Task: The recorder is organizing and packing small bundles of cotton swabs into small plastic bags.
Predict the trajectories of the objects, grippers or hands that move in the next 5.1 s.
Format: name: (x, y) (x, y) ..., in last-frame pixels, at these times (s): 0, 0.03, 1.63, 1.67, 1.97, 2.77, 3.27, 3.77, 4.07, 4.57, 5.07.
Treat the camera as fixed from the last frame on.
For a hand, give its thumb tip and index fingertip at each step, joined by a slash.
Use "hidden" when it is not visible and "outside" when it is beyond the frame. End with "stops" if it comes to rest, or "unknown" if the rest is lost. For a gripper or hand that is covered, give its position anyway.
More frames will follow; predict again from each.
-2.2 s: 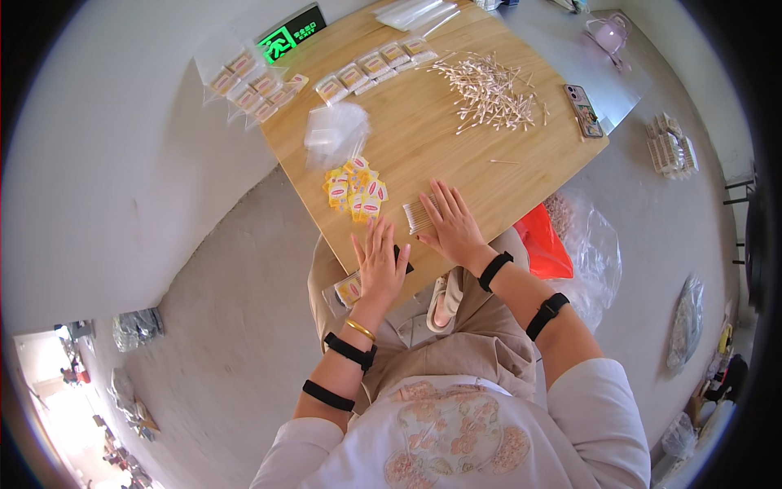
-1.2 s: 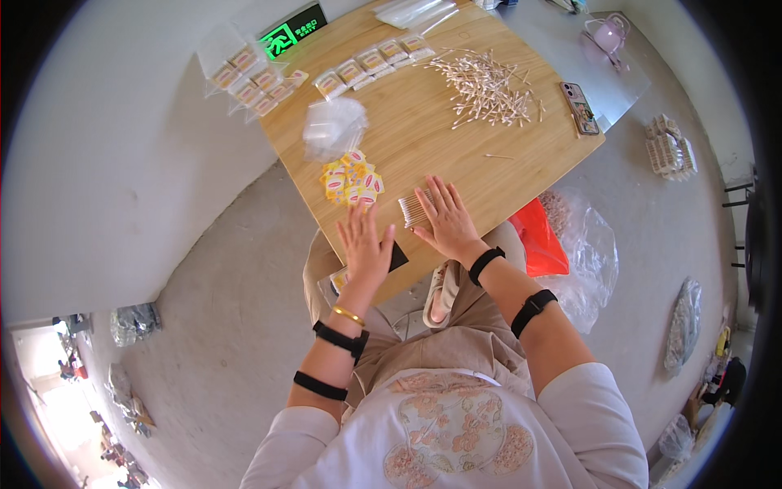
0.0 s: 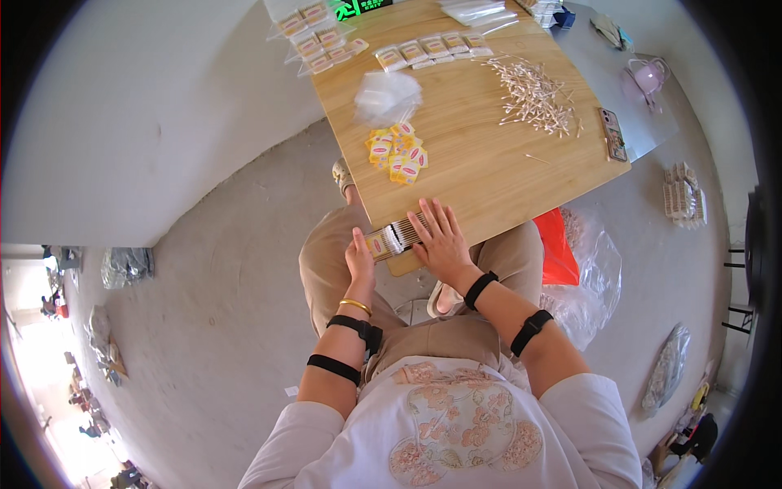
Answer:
bundle of cotton swabs: (404, 232) (404, 233) (405, 233) (407, 233) (407, 233) (393, 240) (394, 238) (382, 240) stops
left hand: (353, 226)/(370, 241) (354, 226)/(371, 241) (352, 232)/(359, 248) (355, 232)/(359, 247) (358, 232)/(360, 246) (350, 234)/(358, 239) (383, 235)/(379, 234) stops
right hand: (413, 246)/(411, 212) (414, 246)/(411, 212) (410, 254)/(416, 212) (411, 254)/(417, 212) (409, 255)/(416, 213) (405, 252)/(407, 214) (411, 241)/(405, 219) (413, 236)/(401, 224) (409, 242)/(398, 241) (412, 237)/(403, 234) (408, 238)/(406, 233)

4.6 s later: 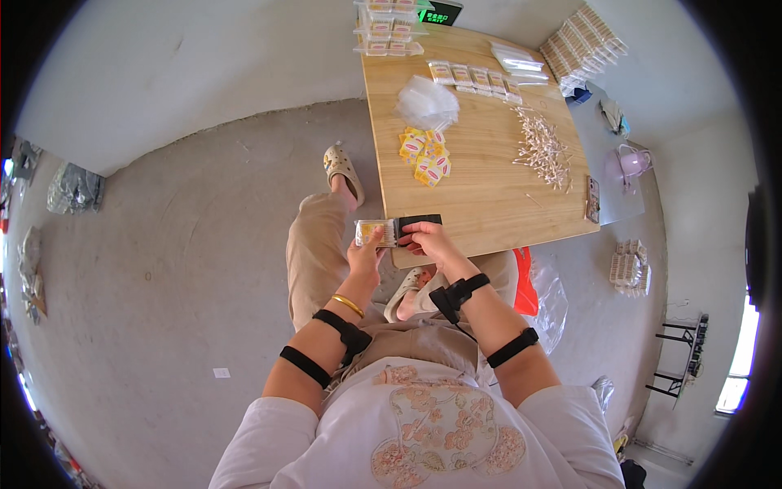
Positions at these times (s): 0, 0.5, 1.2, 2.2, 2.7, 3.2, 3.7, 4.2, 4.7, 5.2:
bundle of cotton swabs: (376, 232) (376, 232) (375, 231) (380, 220) (447, 271) (478, 289) (471, 287) (456, 257) (459, 255) (452, 249)
small clear plastic bag with yellow label: (376, 232) (376, 232) (375, 231) (386, 220) (447, 271) (478, 289) (472, 285) (457, 256) (459, 254) (451, 247)
left hand: (378, 227)/(372, 227) (378, 226)/(374, 229) (375, 221)/(373, 227) (372, 235)/(370, 212) (435, 280)/(448, 263) (469, 300)/(472, 278) (464, 277)/(465, 268) (452, 240)/(446, 241) stops
right hand: (409, 237)/(398, 232) (403, 237)/(400, 232) (395, 232)/(399, 234) (401, 238)/(409, 224) (459, 285)/(466, 270) (501, 302)/(501, 287) (496, 276)/(489, 268) (481, 243)/(473, 235) (482, 239)/(478, 236) (465, 240)/(464, 235)

